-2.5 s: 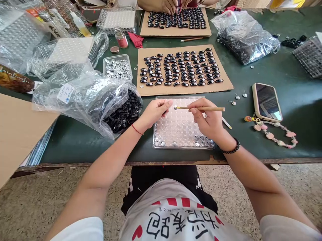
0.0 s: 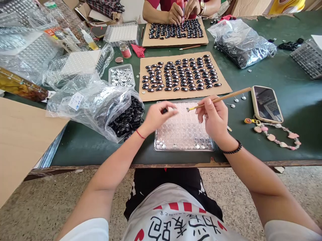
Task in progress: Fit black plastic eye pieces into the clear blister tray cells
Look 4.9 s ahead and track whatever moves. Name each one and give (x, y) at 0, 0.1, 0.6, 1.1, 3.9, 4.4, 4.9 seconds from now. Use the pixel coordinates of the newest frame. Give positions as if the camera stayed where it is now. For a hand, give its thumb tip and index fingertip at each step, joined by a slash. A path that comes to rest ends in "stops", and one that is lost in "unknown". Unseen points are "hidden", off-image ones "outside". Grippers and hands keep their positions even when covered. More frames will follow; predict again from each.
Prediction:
wooden pick-up stick with yellow tip: (220, 98) (222, 97) (217, 100) (202, 110) (212, 94) (195, 120) (204, 101)
black oval plastic eye piece: (165, 110) (166, 111) (172, 116) (176, 116) hidden hidden hidden
small silver eye insert: (188, 109) (188, 108) (186, 108) (181, 115) hidden hidden hidden
left hand: (174, 106)/(173, 106) (154, 86)/(160, 94) (183, 118)/(179, 118) (183, 121)/(182, 113) (160, 51)/(159, 50) (162, 100)/(164, 100) (180, 114)/(181, 113)
right hand: (208, 100)/(199, 106) (210, 99)/(201, 105) (204, 103)/(197, 107) (190, 113)/(186, 116) (211, 89)/(204, 100) (195, 131)/(196, 131) (195, 106)/(194, 110)

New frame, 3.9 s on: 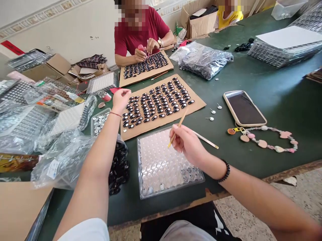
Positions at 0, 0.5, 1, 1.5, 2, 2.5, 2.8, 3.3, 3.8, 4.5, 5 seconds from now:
wooden pick-up stick with yellow tip: (177, 129) (172, 157) (170, 141) (165, 142) (177, 144) (177, 141) (178, 146) (165, 157) (166, 143) (165, 164) (161, 161)
small silver eye insert: hidden hidden (160, 163) (157, 161) (154, 159) (156, 161) (156, 162) hidden hidden hidden hidden
left hand: (131, 94)/(131, 93) (139, 141)/(143, 138) (156, 154)/(160, 149) (159, 165)/(161, 157) (158, 161)/(158, 157) (100, 130)/(102, 125) (137, 157)/(143, 149) (157, 167)/(158, 161) (155, 163)/(159, 159) (153, 163)/(155, 155) (152, 161)/(153, 158)
right hand: (173, 126)/(172, 137) (175, 171)/(178, 169) (162, 150)/(166, 150) (162, 141)/(164, 146) (167, 148)/(167, 152) (168, 145)/(168, 150) (165, 151)/(166, 155) (156, 164)/(158, 166) (162, 140)/(164, 150) (154, 169)/(152, 167) (153, 166)/(157, 162)

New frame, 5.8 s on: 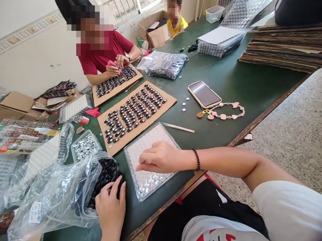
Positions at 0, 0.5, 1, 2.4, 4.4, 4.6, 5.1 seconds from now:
wooden pick-up stick with yellow tip: (147, 159) (148, 166) (152, 160) (154, 157) (177, 132) (179, 133) (177, 136)
black oval plastic eye piece: hidden (112, 166) (125, 171) (147, 166) hidden (148, 144) (97, 130)
small silver eye insert: hidden hidden hidden (145, 165) hidden (148, 144) hidden
left hand: (125, 184)/(120, 177) (110, 159)/(113, 166) (130, 160)/(126, 172) (151, 169)/(152, 162) unknown
right hand: (136, 173)/(145, 164) (137, 173)/(145, 166) (140, 165)/(147, 161) (139, 166)/(146, 165) (172, 131)/(178, 138) (172, 131)/(179, 140) (171, 136)/(180, 146)

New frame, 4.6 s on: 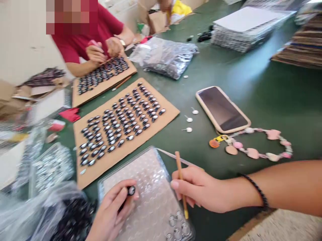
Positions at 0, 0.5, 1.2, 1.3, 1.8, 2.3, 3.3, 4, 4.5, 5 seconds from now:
wooden pick-up stick with yellow tip: (182, 185) (179, 185) (180, 177) (177, 172) (170, 169) (117, 208) hidden outside outside (129, 236)
black oval plastic eye piece: (131, 191) (62, 150) hidden hidden hidden hidden hidden hidden hidden hidden
left hand: (130, 187)/(134, 183) (72, 147)/(72, 147) (64, 145)/(66, 141) (59, 159)/(62, 152) (64, 230)/(58, 221) (73, 229)/(84, 217) (96, 230)/(101, 226) (116, 239)/(128, 219) outside/(119, 238) outside/(118, 216)
right hand: (170, 183)/(182, 198) (167, 187)/(182, 201) (169, 174)/(178, 187) (167, 172)/(176, 183) (161, 171)/(166, 174) (104, 213)/(121, 201) outside outside outside outside

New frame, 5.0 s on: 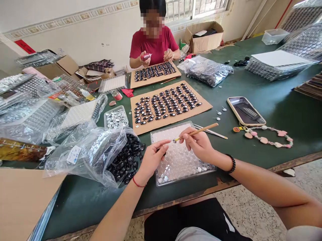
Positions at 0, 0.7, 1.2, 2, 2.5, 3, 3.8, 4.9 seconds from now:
wooden pick-up stick with yellow tip: (197, 132) (194, 139) (186, 134) (188, 130) (188, 133) (188, 142) (185, 150) (183, 133)
black oval plastic eye piece: (158, 149) (162, 153) (166, 158) (148, 140) (167, 151) (168, 149) (169, 151) (163, 145)
small silver eye insert: (175, 141) (172, 148) (178, 154) (184, 147) (171, 148) (171, 149) (170, 150) hidden
left hand: (169, 145)/(170, 144) (174, 150)/(175, 147) (178, 158)/(179, 154) (143, 133)/(150, 135) (176, 152)/(174, 152) (174, 152)/(174, 146) (175, 153)/(175, 147) (169, 145)/(168, 142)
right hand: (184, 135)/(181, 140) (181, 142)/(179, 148) (180, 136)/(181, 146) (184, 128)/(185, 138) (180, 138)/(181, 140) (180, 144)/(177, 148) (177, 151)/(176, 153) (178, 134)/(181, 145)

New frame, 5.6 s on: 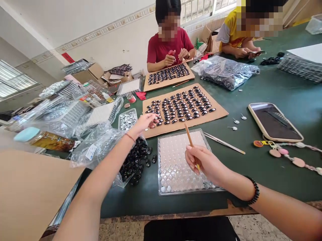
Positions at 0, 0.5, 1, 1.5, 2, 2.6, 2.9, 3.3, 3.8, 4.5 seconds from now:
wooden pick-up stick with yellow tip: (192, 147) (194, 147) (206, 135) (181, 187) (185, 162) (186, 160) (192, 155) (193, 155) (199, 154) (199, 161)
small silver eye insert: hidden hidden hidden hidden hidden (170, 158) (169, 151) (168, 155) (171, 154) (170, 161)
left hand: (156, 116)/(159, 117) (149, 102)/(148, 102) (156, 114)/(157, 113) (163, 146)/(165, 144) (175, 161)/(177, 163) (169, 154)/(169, 160) (162, 148)/(166, 150) (171, 157)/(171, 152) (147, 141)/(152, 135) (151, 158)/(152, 156)
right hand: (188, 147)/(195, 161) (188, 144)/(194, 161) (202, 136)/(200, 156) (175, 194)/(172, 197) (180, 168)/(175, 165) (181, 164)/(177, 162) (184, 157)/(181, 155) (185, 157)/(181, 157) (192, 156)/(187, 154) (190, 163)/(186, 162)

